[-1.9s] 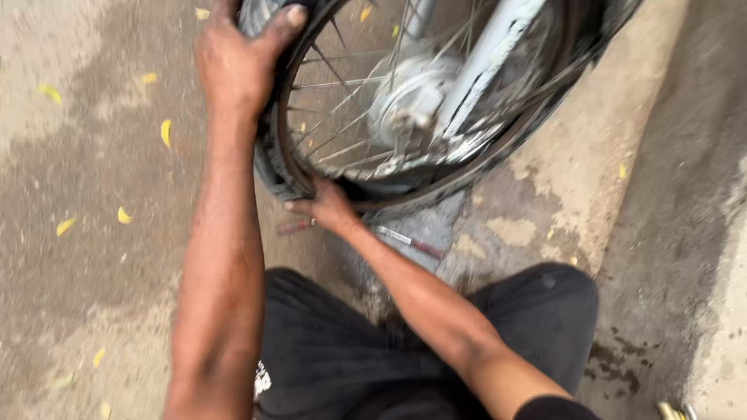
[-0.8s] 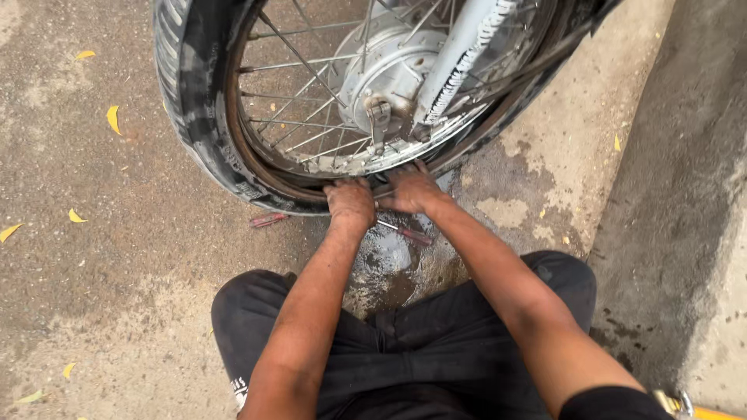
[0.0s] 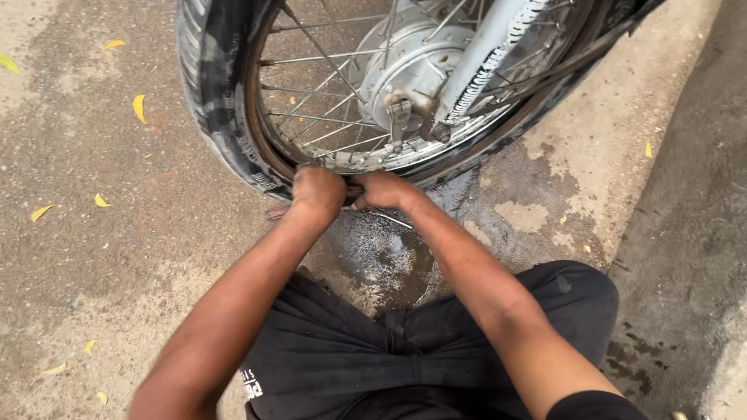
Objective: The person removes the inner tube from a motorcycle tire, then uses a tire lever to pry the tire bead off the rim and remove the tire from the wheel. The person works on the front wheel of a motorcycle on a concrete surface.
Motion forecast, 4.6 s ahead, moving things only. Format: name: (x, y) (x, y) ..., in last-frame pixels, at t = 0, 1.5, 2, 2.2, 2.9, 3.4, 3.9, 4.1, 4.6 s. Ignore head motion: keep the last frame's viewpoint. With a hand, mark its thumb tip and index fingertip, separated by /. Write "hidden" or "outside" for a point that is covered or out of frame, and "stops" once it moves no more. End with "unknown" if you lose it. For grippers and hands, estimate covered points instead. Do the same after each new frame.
spoked motorcycle front wheel with tire: (406, 70) (375, 59) (387, 62) (393, 63) (416, 68) (415, 50) (414, 41) (415, 39) (405, 42)
red-handled flat screwdriver (tire lever): (397, 222) (397, 222) (397, 222) (397, 222) (408, 230) (363, 133) (337, 102) (330, 98) (329, 124)
left hand: (333, 191)/(329, 187) (335, 190)/(325, 161) unknown
right hand: (352, 212)/(351, 189) outside (561, 238)/(575, 204) (440, 239)/(449, 224) (403, 229)/(404, 233) (378, 155)/(372, 138) (351, 117)/(342, 100) (343, 109)/(335, 93) (190, 135)/(184, 118)

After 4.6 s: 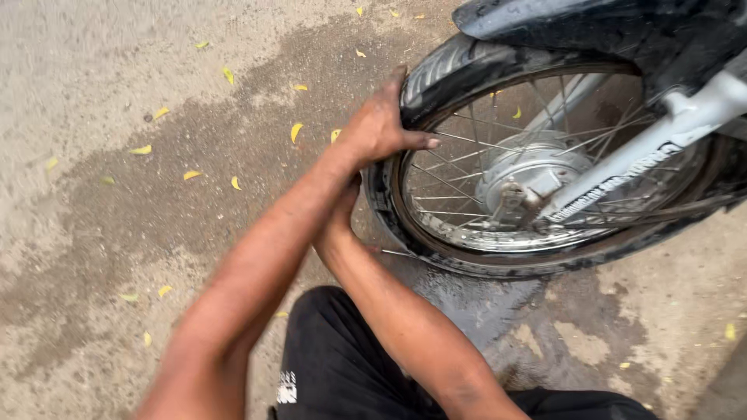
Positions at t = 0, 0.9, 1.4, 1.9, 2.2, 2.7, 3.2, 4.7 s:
spoked motorcycle front wheel with tire: (537, 161) (523, 165) (524, 164) (534, 169) (530, 177) (527, 178) (523, 172) (530, 171)
red-handled flat screwdriver (tire lever): (443, 198) (425, 227) (370, 226) (366, 222) (347, 187) (440, 235) (426, 234) (422, 240)
left hand: (425, 140)/(404, 66) (432, 141)/(416, 76) (429, 153)/(398, 79) (401, 164)/(384, 134) (422, 136)/(408, 84) (427, 140)/(415, 89) (424, 143)/(413, 87) (467, 89)/(438, 87)
right hand: (342, 168)/(345, 156) (431, 240)/(421, 240) (346, 221)/(346, 216) (347, 224)/(348, 219) (334, 185)/(334, 187) (439, 250)/(438, 237) (420, 247)/(422, 242) (409, 256)/(413, 238)

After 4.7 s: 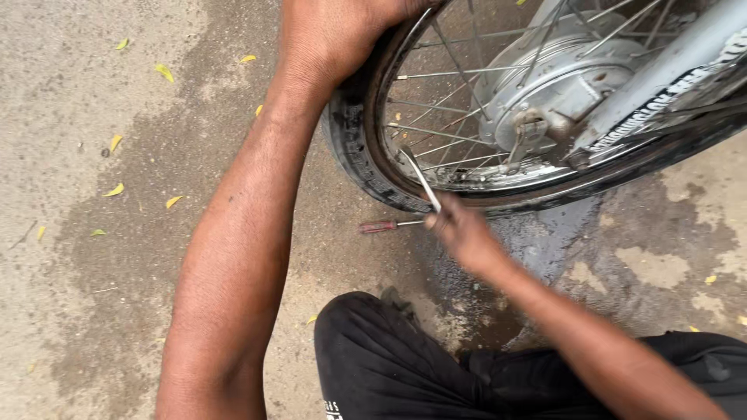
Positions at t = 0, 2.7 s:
spoked motorcycle front wheel with tire: (549, 87) (546, 105)
red-handled flat screwdriver (tire lever): (432, 198) (407, 228)
left hand: outside/(389, 3) (384, 75)/(327, 53)
right hand: (421, 223)/(421, 198) (389, 226)/(398, 207)

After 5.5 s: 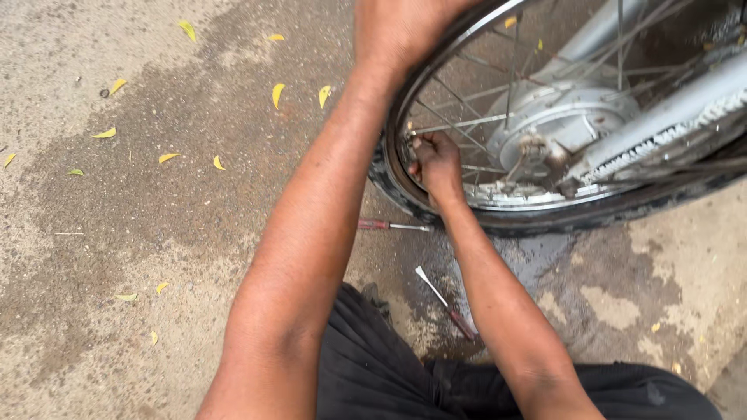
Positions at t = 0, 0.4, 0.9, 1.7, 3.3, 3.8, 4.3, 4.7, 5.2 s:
spoked motorcycle front wheel with tire: hidden (559, 103) (557, 104) (555, 103) (543, 109) (546, 114) stops
red-handled flat screwdriver (tire lever): (447, 304) (447, 304) (447, 304) (447, 304) (447, 304) (450, 307) (453, 286) (449, 204) (380, 221)
right hand: (416, 140)/(414, 135) (418, 142)/(418, 138) (420, 138)/(419, 127) (430, 148)/(422, 131) (425, 137)/(421, 126) (458, 325)/(466, 314) (460, 298)/(461, 285) (463, 210)/(455, 198) (365, 215)/(366, 214)

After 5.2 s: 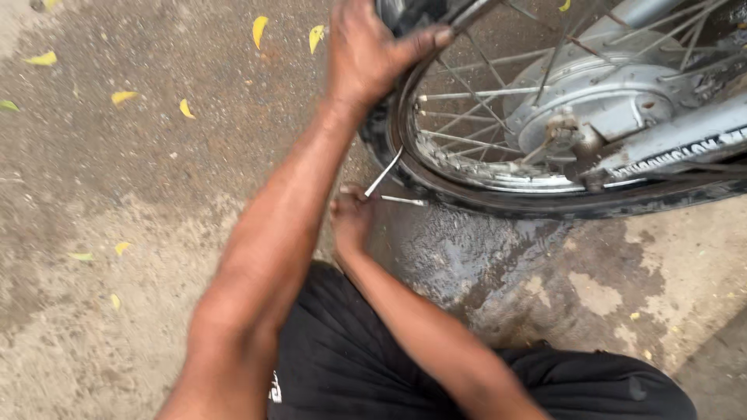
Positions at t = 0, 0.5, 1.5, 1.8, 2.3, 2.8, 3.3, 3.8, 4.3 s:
spoked motorcycle front wheel with tire: (578, 93) (584, 79) (594, 88) (585, 88) (571, 86) (591, 82) (543, 77) (569, 68) (615, 69)
red-handled flat screwdriver (tire lever): (371, 190) (388, 190) (449, 164) (437, 157) (364, 174) (396, 208) outside hidden hidden
left hand: (448, 39)/outside (383, 89)/(361, 60) outside (454, 8)/outside (443, 9)/outside (460, 8)/outside (382, 99)/(363, 86) (425, 6)/(389, 7) outside
right hand: (354, 182)/(356, 181) (361, 196)/(360, 191) (456, 177)/(454, 165) (442, 158)/(431, 157) (351, 170)/(356, 154) (390, 219)/(393, 206) outside unknown

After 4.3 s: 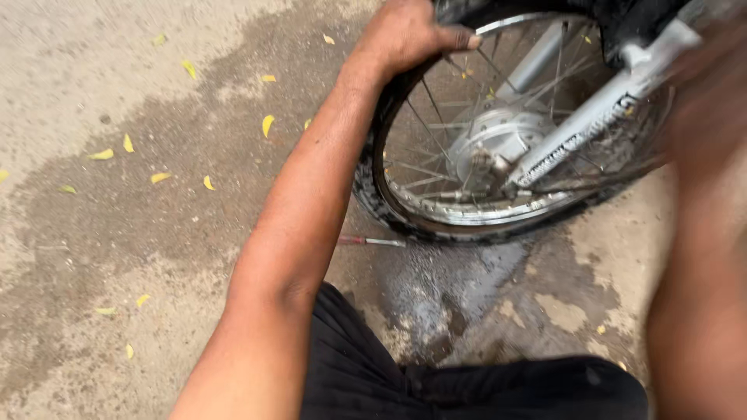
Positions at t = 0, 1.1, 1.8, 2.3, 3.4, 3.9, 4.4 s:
spoked motorcycle front wheel with tire: (508, 128) (499, 127) (505, 126) (491, 134) (484, 126) (491, 129) (501, 132)
red-handled flat screwdriver (tire lever): hidden (342, 127) (400, 190) (365, 195) hidden hidden hidden
left hand: (469, 46)/(443, 12) (447, 47)/(423, 4) (422, 72)/(380, 20) (376, 99)/(349, 62) (350, 146)/(332, 125) unknown

